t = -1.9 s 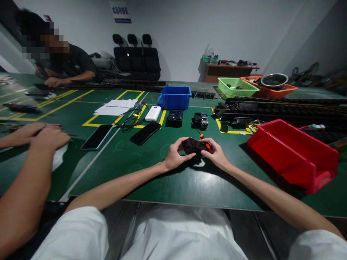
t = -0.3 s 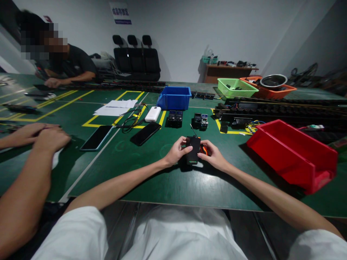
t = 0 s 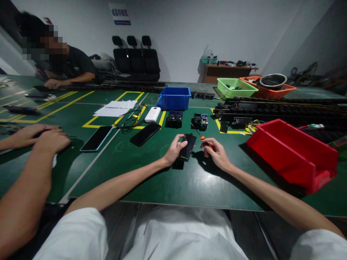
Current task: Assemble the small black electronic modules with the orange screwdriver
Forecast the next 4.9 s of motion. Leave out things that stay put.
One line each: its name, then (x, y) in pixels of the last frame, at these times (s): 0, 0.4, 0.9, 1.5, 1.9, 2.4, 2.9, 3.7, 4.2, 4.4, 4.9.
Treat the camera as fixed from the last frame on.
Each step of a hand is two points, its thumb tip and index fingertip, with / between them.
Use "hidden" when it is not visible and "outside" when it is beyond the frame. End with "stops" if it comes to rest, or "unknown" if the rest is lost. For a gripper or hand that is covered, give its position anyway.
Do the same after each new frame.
small black electronic module: (188, 147) (179, 140) (179, 139) (179, 141) (181, 144) (181, 145) (182, 145) (180, 142) stops
orange screwdriver: (203, 139) (204, 146) (202, 146) (204, 145) (205, 148) (206, 147) (207, 147) (204, 143) stops
left hand: (187, 142)/(187, 138) (184, 139)/(180, 130) (185, 141)/(181, 130) (186, 143)/(182, 133) (187, 147)/(187, 139) (187, 147)/(188, 138) (187, 146)/(189, 139) (186, 144)/(187, 137) stops
right hand: (206, 146)/(203, 142) (205, 150)/(203, 146) (204, 149)/(202, 147) (207, 147)/(202, 145) (206, 147)/(203, 150) (206, 152)/(203, 148) (207, 151)/(204, 146) (208, 145)/(207, 146) (213, 138)/(207, 143) (210, 141)/(210, 147) (208, 145)/(207, 142)

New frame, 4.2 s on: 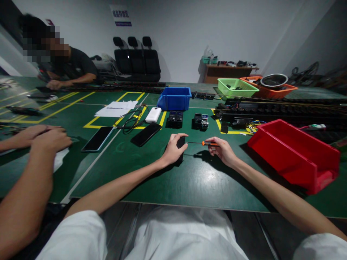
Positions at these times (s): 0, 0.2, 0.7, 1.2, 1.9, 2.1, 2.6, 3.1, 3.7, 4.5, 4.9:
right hand: (213, 139)/(208, 143) (210, 142)/(210, 148) (209, 146)/(208, 143) (212, 142)/(208, 138) (208, 146)/(207, 144) (208, 148)/(208, 145) (211, 142)/(209, 145) (209, 146)/(210, 143) stops

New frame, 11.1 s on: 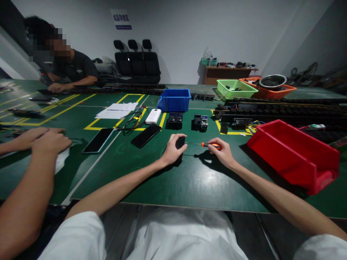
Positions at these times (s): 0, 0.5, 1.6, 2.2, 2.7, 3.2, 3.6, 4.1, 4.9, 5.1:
small black electronic module: (180, 144) (180, 144) (179, 148) (181, 147) (183, 146) (186, 144) (185, 138) (180, 139) (177, 141) (177, 141)
left hand: (186, 145)/(187, 137) (186, 145)/(186, 137) (183, 144)/(186, 140) (178, 144)/(190, 137) (180, 144)/(189, 136) (183, 152)/(189, 136) (185, 146)/(188, 138) (182, 138)/(185, 138) (184, 140)/(183, 140) (185, 142)/(183, 140)
right hand: (209, 146)/(209, 145) (209, 146)/(209, 145) (209, 144)/(210, 144) (211, 142)/(211, 143) (212, 140)/(213, 143) (212, 140)/(213, 143) (212, 140)/(213, 144) (210, 143)/(211, 145) (207, 147)/(207, 148) (206, 149)/(206, 148)

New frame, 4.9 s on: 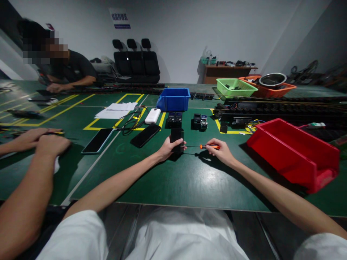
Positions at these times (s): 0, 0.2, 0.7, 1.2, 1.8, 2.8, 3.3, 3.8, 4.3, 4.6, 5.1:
left hand: (183, 140)/(182, 139) (184, 141)/(182, 140) (183, 139)/(182, 139) (184, 140)/(183, 139) (184, 139)/(182, 138) (185, 141)/(182, 137) (187, 144)/(182, 137) stops

